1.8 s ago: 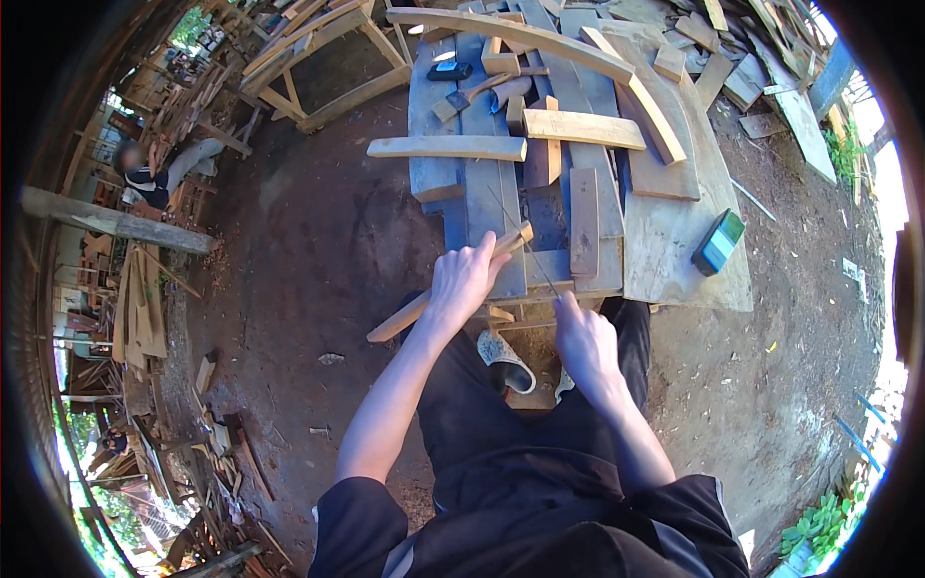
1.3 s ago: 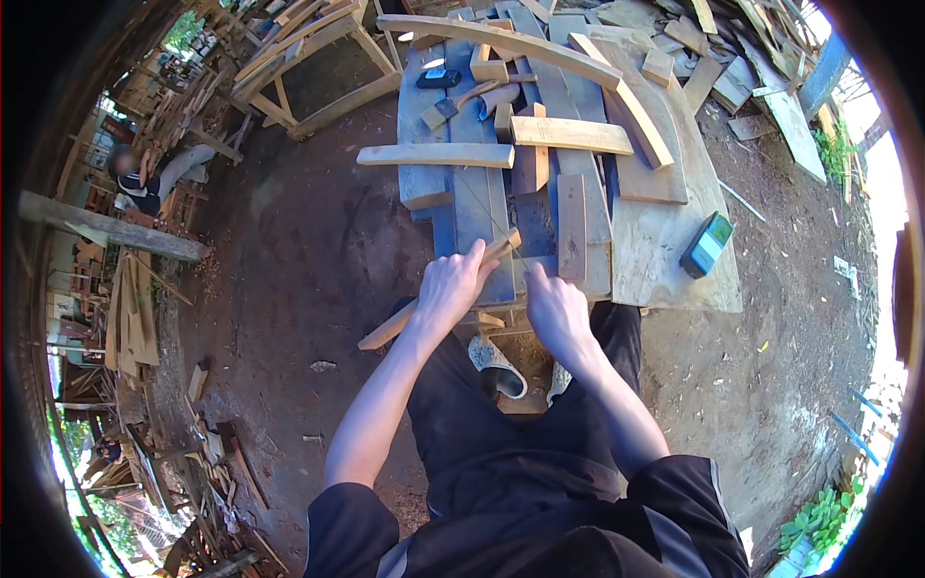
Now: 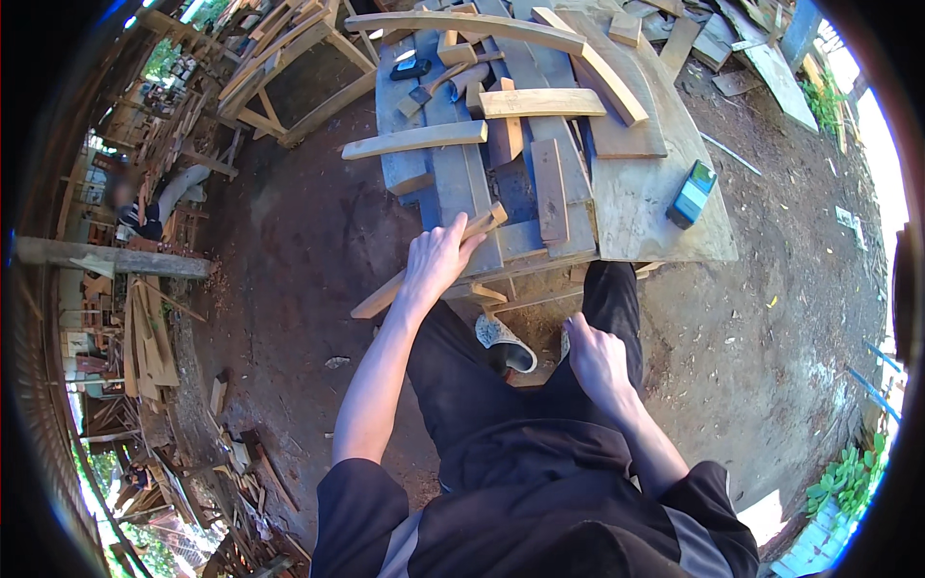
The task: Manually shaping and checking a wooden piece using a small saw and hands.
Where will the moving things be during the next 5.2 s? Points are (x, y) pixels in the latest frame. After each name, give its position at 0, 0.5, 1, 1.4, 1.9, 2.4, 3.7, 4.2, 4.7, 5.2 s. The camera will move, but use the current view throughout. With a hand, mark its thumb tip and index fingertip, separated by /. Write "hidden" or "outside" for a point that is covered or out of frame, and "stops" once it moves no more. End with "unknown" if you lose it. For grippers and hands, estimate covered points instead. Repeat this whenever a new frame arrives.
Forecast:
curved wooden slat: (428, 263) (431, 264) (431, 265) (424, 272) (436, 247) (381, 273) (438, 273) stops
small thin-bladed hand saw: (541, 293) (540, 277) (542, 289) (546, 289) (556, 268) (548, 304) (511, 235) (504, 238) (503, 234) (490, 216)
left hand: (483, 234)/(462, 226) (483, 234)/(461, 226) (486, 236)/(465, 220) (476, 240)/(465, 219) (462, 234)/(447, 199) (407, 237)/(396, 215) (490, 245)/(469, 216) (473, 235)/(467, 221) (482, 236)/(466, 235) (481, 232)/(466, 233)
right hand: (567, 323)/(574, 324) (571, 325)/(577, 322) (567, 326)/(574, 327) (569, 331)/(579, 335) (585, 310)/(593, 313) (572, 337)/(585, 343) (538, 275)/(547, 275) (527, 277)/(534, 275) (532, 281)/(536, 273) (514, 263)/(517, 251)

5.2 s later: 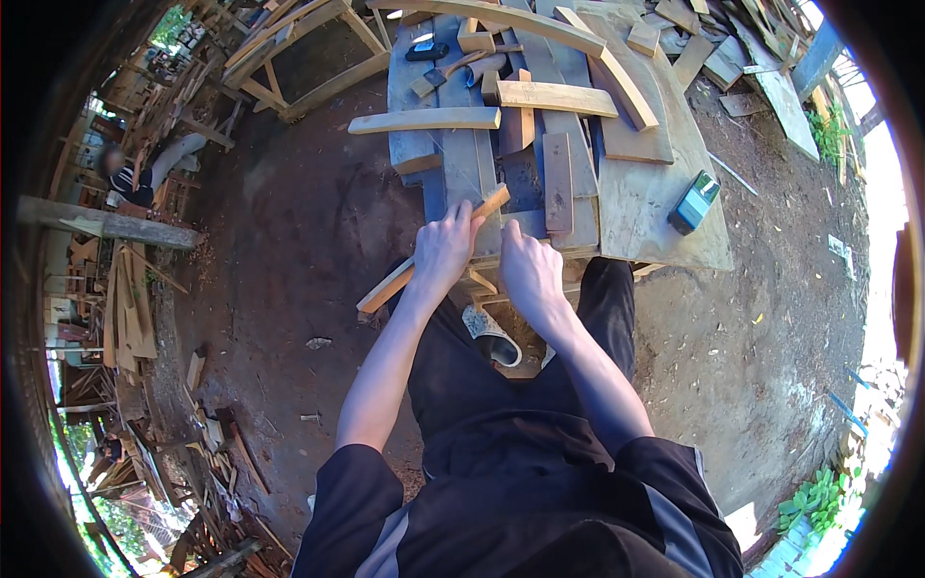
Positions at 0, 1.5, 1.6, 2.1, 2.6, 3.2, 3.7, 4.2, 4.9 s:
small thin-bladed hand saw: (491, 202) (493, 197) (495, 200) (493, 199) (492, 194) (494, 201) (487, 194) (508, 215) (491, 196)
right hand: (511, 251)/(515, 240) (510, 237)/(515, 238) (513, 239)/(518, 241) (515, 233)/(522, 239) (516, 230)/(524, 233) (516, 236)/(523, 237) (515, 227)/(521, 229) (533, 255)/(539, 255) (511, 227)/(518, 229)

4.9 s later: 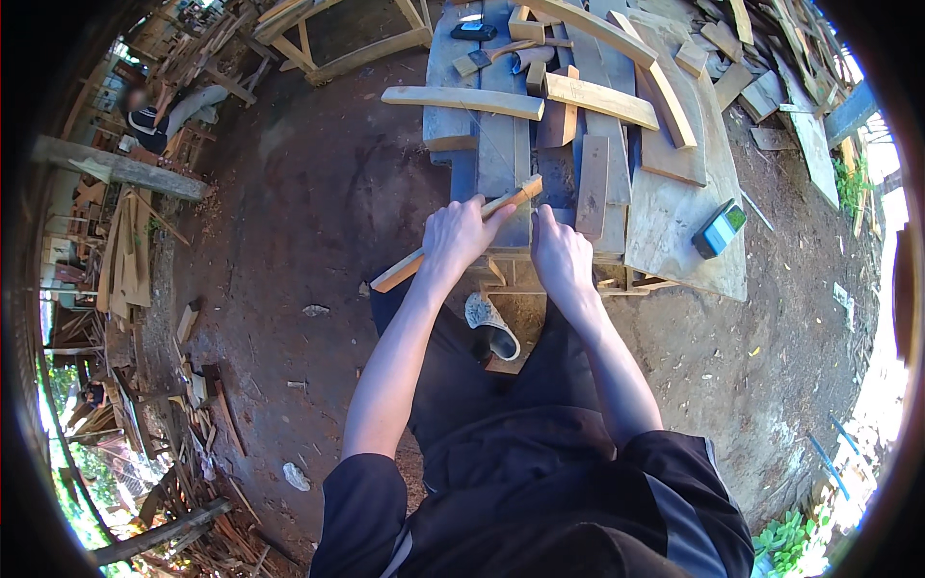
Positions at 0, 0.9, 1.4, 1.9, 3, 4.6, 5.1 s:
left hand: (515, 209)/(480, 214) (512, 208)/(479, 211) (514, 209)/(479, 213) (513, 207)/(479, 218) (513, 205)/(477, 225) (513, 208)/(474, 207) (506, 192)/(474, 212)

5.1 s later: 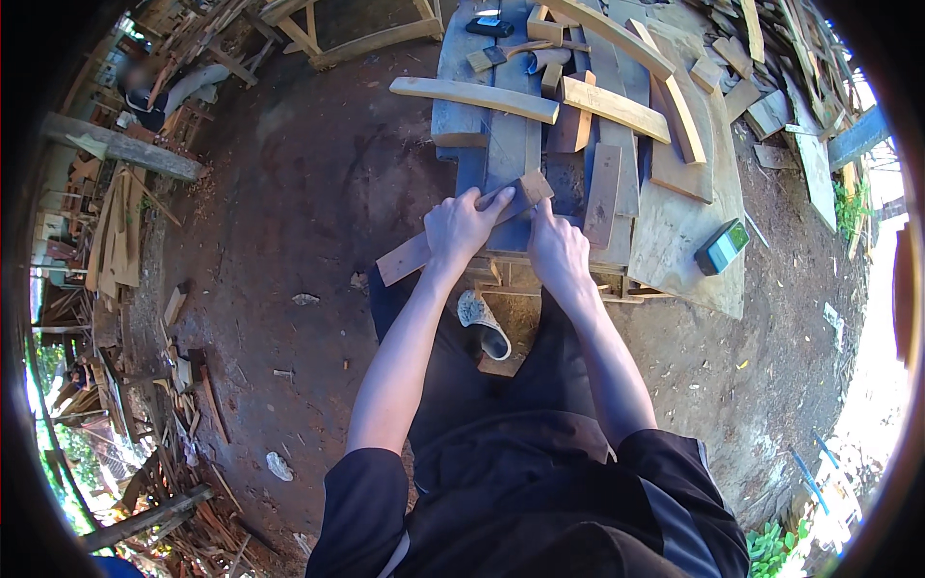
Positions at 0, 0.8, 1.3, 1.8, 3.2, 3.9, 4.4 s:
small thin-bladed hand saw: (520, 184) (521, 182) (549, 239) (524, 181) (514, 166) (543, 224) (514, 172)
right hand: (536, 222)/(544, 218) (541, 229)/(544, 223) (566, 279)/(574, 279) (541, 223)/(547, 222) (537, 214)/(539, 194) (570, 280)/(572, 265) (539, 220)/(543, 204)

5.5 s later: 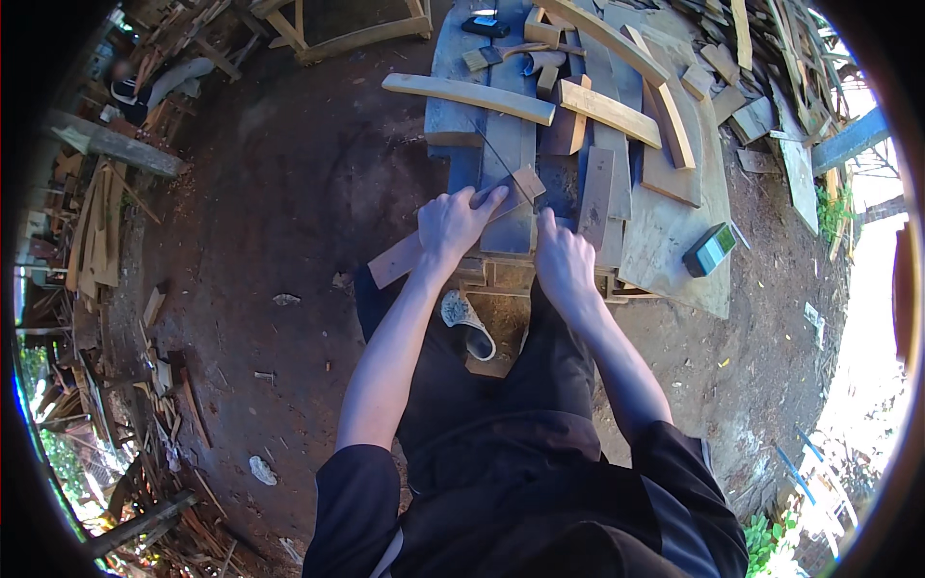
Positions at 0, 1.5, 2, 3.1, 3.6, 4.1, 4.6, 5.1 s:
small thin-bladed hand saw: (520, 189) (539, 239) (515, 170) (524, 190) (538, 223) (523, 186) (541, 227) (533, 211)
left hand: (505, 193)/(473, 209) (499, 190)/(466, 208) (509, 209)/(472, 216) (523, 218)/(500, 215) (526, 213)/(502, 209) (521, 221)/(499, 213) (523, 215)/(497, 212) (520, 212)/(494, 209)
right hand: (545, 239)/(548, 226) (563, 297)/(568, 294) (529, 226)/(537, 212) (536, 237)/(544, 235) (549, 274)/(555, 275) (540, 242)/(546, 229) (556, 278)/(562, 280) (553, 272)/(559, 264)

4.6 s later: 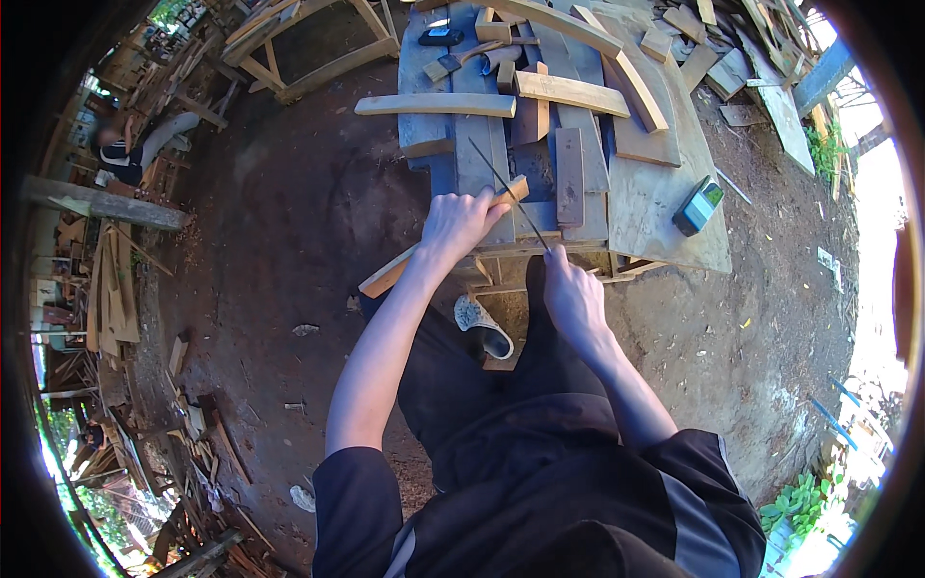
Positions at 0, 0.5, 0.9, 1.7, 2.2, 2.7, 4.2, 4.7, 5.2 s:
small thin-bladed hand saw: (526, 215) (516, 202) (524, 215) (529, 220) (543, 235) (519, 209) (493, 179) (493, 179) (499, 191)
left hand: (507, 207)/(482, 209) (505, 205)/(479, 207) (504, 203)/(478, 206) (503, 203)/(478, 205) (506, 205)/(480, 207) (503, 203)/(478, 206) (508, 211)/(478, 199) (478, 191)/(454, 207) (461, 193)/(454, 213)
right hand: (549, 261)/(557, 263) (546, 256)/(551, 248) (560, 271)/(562, 257) (563, 278)/(567, 261) (573, 284)/(580, 281) (554, 263)/(556, 250) (519, 222)/(522, 215) (516, 214)/(523, 215) (521, 228)/(529, 230)

